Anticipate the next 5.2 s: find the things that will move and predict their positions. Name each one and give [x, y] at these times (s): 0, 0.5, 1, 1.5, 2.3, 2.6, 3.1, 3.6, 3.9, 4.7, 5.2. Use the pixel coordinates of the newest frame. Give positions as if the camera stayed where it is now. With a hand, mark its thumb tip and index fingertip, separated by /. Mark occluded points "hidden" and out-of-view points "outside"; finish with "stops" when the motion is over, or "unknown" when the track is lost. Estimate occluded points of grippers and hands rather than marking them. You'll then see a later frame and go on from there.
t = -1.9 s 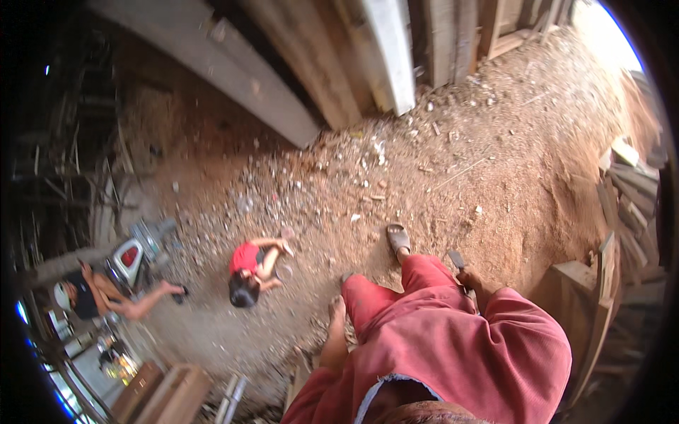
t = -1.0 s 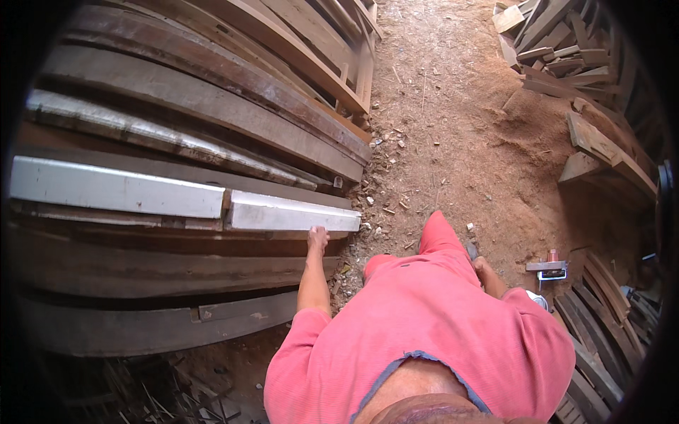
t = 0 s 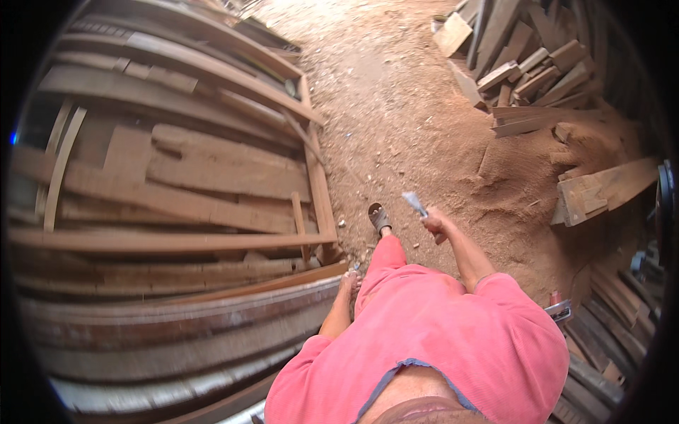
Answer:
wide metal chisel with wooden handle: [421, 211] [466, 224] [433, 153] [418, 54] [393, 15] [404, 13] outside outside outside outside outside
left hand: [356, 272]/[359, 273] [328, 169]/[328, 173] [358, 134]/[359, 138] [370, 63]/[370, 70] [383, 18]/[384, 19] [366, 10]/[367, 12] [366, 22]/[368, 25] [348, 0]/[348, 4] outside outside outside
right hand: [423, 223]/[427, 227] [457, 227]/[458, 232] [431, 152]/[434, 156] [414, 57]/[416, 61] [394, 17]/[397, 19] [406, 13]/[409, 16] outside/[419, 0] outside outside outside outside

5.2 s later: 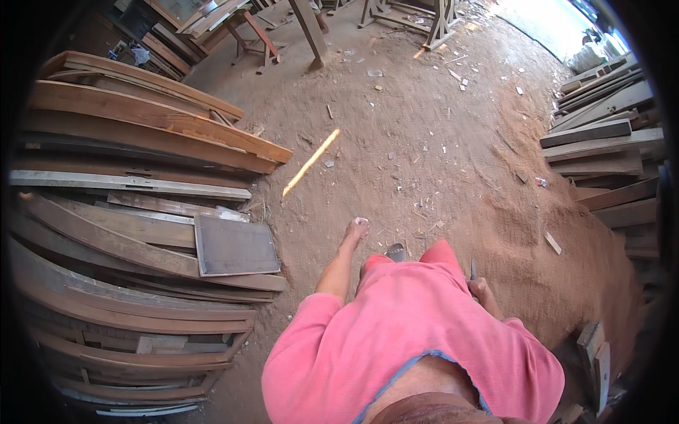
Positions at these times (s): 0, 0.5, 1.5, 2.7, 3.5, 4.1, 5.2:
wide metal chisel with wooden handle: [473, 277] [461, 202] [443, 117] [501, 120] [528, 77] [537, 83] [542, 41]
left hand: [367, 223]/[367, 225] [360, 237]/[358, 244] [336, 84]/[335, 87] [459, 60]/[457, 62] [526, 63]/[524, 65] [493, 49]/[492, 51] [494, 26]/[494, 28]
right hand: [467, 286]/[470, 288] [456, 206]/[461, 209] [433, 118]/[433, 124] [494, 119]/[492, 121] [525, 75]/[525, 79] [534, 85]/[533, 86] [541, 43]/[542, 43]

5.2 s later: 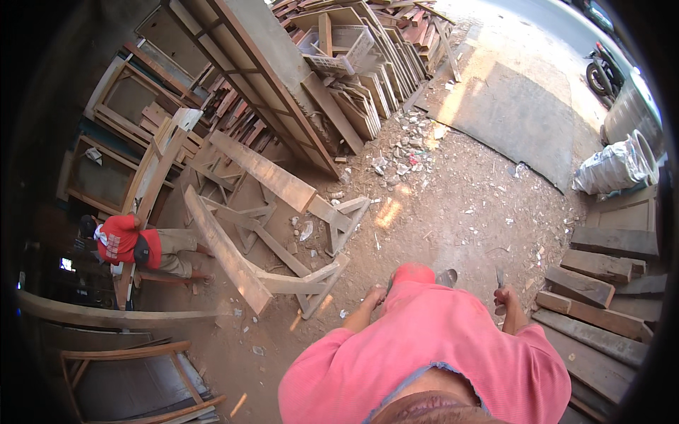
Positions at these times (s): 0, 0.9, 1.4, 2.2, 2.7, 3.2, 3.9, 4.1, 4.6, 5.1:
wide metal chisel with wooden handle: [501, 284] [499, 213] [496, 160] [472, 105] [455, 76] [456, 83] [450, 75] [444, 70] [461, 73] [420, 65]
small square dark wood block: hidden [312, 61] [312, 61] [312, 61] [303, 60] [304, 56] [312, 32] [322, 23] [357, 30] [387, 65]
left hand: [388, 288]/[387, 294] [390, 162]/[390, 166] [409, 161]/[410, 163] [323, 53]/[313, 56] [306, 53]/[300, 55] [314, 58]/[305, 59] [310, 39]/[305, 35] [319, 31]/[316, 25] [366, 36]/[362, 37] [397, 68]/[391, 70]
right hand: [494, 296]/[496, 297] [494, 221]/[493, 227] [494, 169]/[494, 170] [478, 102]/[482, 103] [458, 79]/[459, 79] [459, 87]/[461, 87] [457, 81]/[456, 80] [449, 75]/[451, 73] [464, 77]/[468, 75] [422, 68]/[424, 72]

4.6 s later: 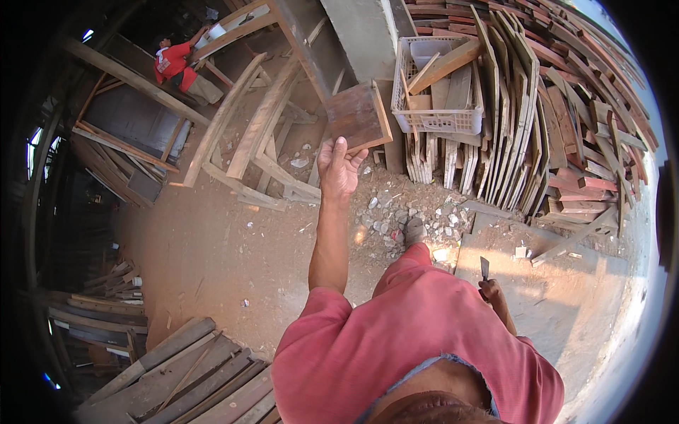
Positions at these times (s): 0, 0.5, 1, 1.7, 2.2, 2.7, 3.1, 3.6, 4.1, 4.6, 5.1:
wide metal chisel with wooden handle: [486, 278] [433, 223] [259, 240] [200, 270] [187, 238] [173, 242] [161, 252] [162, 235] [166, 216] [163, 206] [144, 212]
small square dark wood block: [358, 119] [292, 199] [239, 265] [205, 293] [186, 263] [177, 261] [164, 259] [169, 248] [166, 238] [156, 228] [145, 229]
left hand: [339, 141]/[343, 136] [290, 215]/[294, 206] [247, 282]/[243, 276] [210, 294]/[204, 293] [192, 268]/[187, 266] [178, 261]/[177, 258] [164, 258]/[165, 254] [169, 249]/[170, 245] [167, 239]/[167, 237] [156, 230]/[158, 228] [145, 231]/[147, 229]
right hand: [481, 283]/[485, 289] [425, 229]/[427, 232] [255, 254]/[262, 250] [201, 275]/[208, 271] [187, 246]/[192, 243] [172, 246]/[176, 244] [159, 249]/[163, 245] [161, 236]/[167, 233] [165, 217]/[171, 216] [161, 210]/[167, 212] [143, 215]/[146, 217]

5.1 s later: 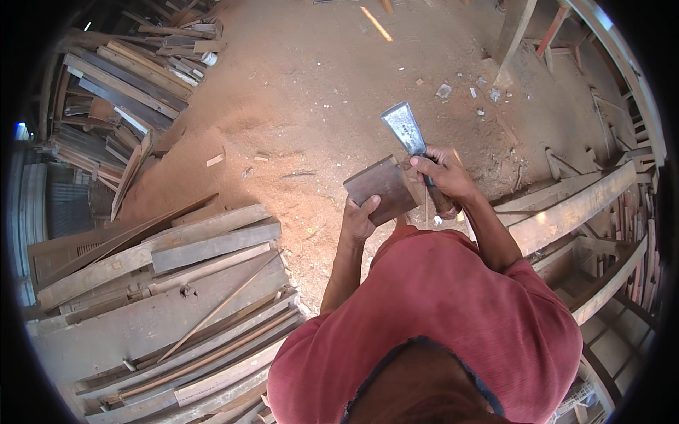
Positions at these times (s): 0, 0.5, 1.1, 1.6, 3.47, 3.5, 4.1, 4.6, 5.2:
wide metal chisel with wooden handle: [419, 155] [344, 79] [271, 21] [250, 33] [177, 22] [177, 26] [167, 52] [156, 62] [141, 79]
small square dark wood block: [381, 191] [323, 114] [269, 65] [243, 54] [180, 52] [180, 53] [166, 60] [160, 66] [146, 81]
left hand: [379, 198]/[376, 174] [323, 123]/[325, 103] [266, 68]/[267, 64] [238, 54]/[241, 52] [177, 52]/[178, 54] [176, 53]/[178, 55] [162, 64]/[167, 61] [155, 66]/[161, 73] [145, 82]/[147, 86]
right hand: [410, 161]/[411, 167] [337, 86]/[343, 87] [281, 24]/[268, 16] [261, 29]/[247, 26] [180, 25]/[174, 24] [180, 28]/[174, 28] [164, 54]/[165, 56] [156, 64]/[155, 66] [141, 80]/[141, 82]

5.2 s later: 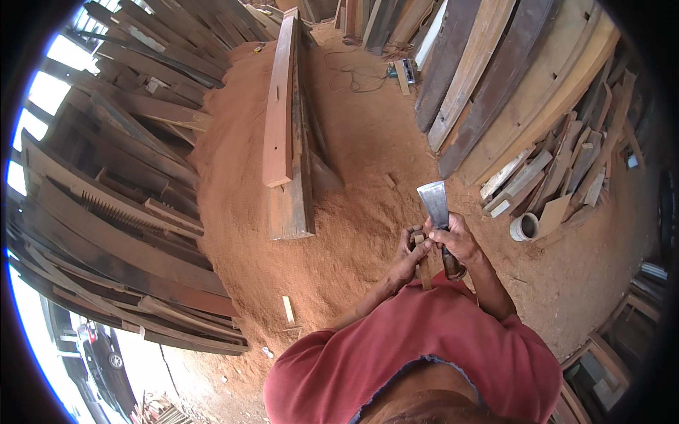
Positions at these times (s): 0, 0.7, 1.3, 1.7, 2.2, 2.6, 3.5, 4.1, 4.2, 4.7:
wide metal chisel with wooden handle: [442, 228] [446, 121] [376, 71] [337, 59] [326, 64] [314, 62] [294, 62] [291, 65] [289, 64] [282, 67]
small square dark wood block: [421, 258] [366, 132] [336, 91] [315, 73] [306, 79] [293, 95] [270, 159] [269, 184] [273, 183] [277, 148]
left hand: [426, 241]/[421, 230] [339, 120]/[357, 114] [311, 86]/[327, 89] [294, 79]/[314, 76] [289, 82]/[306, 82] [275, 101]/[285, 103] [272, 163]/[275, 165] [257, 182]/[264, 190] [262, 180]/[268, 188] [270, 148]/[276, 151]
right hand: [434, 232]/[431, 226] [435, 113]/[438, 120] [366, 69]/[368, 77] [328, 61]/[332, 64] [316, 66]/[323, 70] [308, 64]/[314, 66] [288, 64]/[292, 66] [286, 68]/[290, 67] [284, 68]/[288, 67] [277, 69]/[280, 70]

